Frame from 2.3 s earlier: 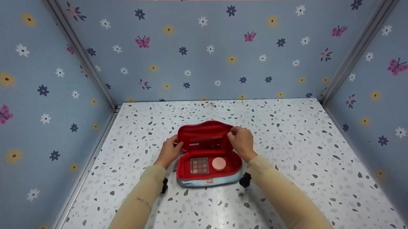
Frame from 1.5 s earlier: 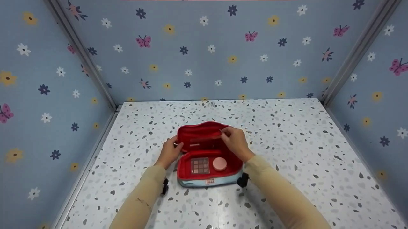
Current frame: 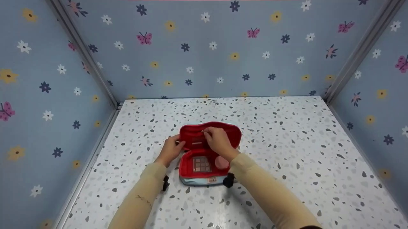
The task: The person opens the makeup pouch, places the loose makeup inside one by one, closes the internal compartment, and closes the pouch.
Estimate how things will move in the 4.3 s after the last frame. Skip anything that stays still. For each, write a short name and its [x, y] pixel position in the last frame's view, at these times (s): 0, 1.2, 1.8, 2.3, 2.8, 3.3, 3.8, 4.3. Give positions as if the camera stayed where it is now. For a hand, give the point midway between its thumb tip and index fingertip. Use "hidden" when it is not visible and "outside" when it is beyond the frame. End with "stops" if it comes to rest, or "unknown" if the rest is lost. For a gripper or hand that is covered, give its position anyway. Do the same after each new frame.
left hand: [182, 137] [181, 137] [181, 137] [181, 137] [182, 136] [180, 130] [182, 138] [183, 150]
right hand: [199, 130] [184, 131] [201, 132] [218, 131] [231, 130] [238, 127] [234, 130] [231, 146]

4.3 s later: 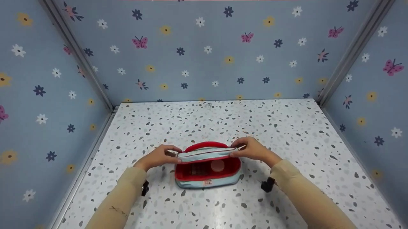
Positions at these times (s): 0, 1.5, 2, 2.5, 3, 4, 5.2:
left hand: [178, 153] [187, 157] [202, 158] [205, 161] [205, 162] [204, 164] [209, 156]
right hand: [226, 148] [231, 149] [232, 143] [227, 145] [224, 148] [227, 151] [234, 144]

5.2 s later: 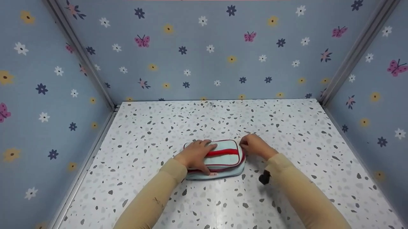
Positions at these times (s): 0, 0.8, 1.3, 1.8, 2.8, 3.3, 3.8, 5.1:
right hand: [236, 144] [242, 150] [243, 155] [242, 160] [229, 172] [221, 175] [226, 158] [224, 150]

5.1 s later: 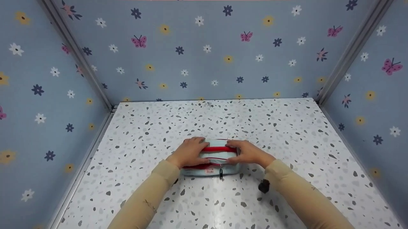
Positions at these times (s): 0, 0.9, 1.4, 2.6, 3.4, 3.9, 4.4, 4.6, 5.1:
left hand: [206, 149] [213, 161] [215, 170] [212, 166] [209, 168] [203, 169] [194, 168] [192, 167] [185, 167]

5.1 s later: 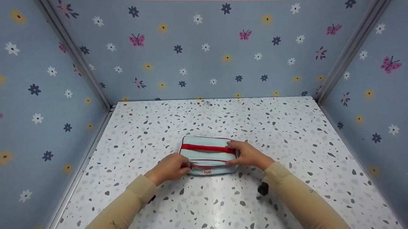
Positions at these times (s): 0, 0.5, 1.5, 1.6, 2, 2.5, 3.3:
left hand: [184, 167] [175, 165] [167, 156] [167, 156] [167, 153] [168, 148] [172, 137]

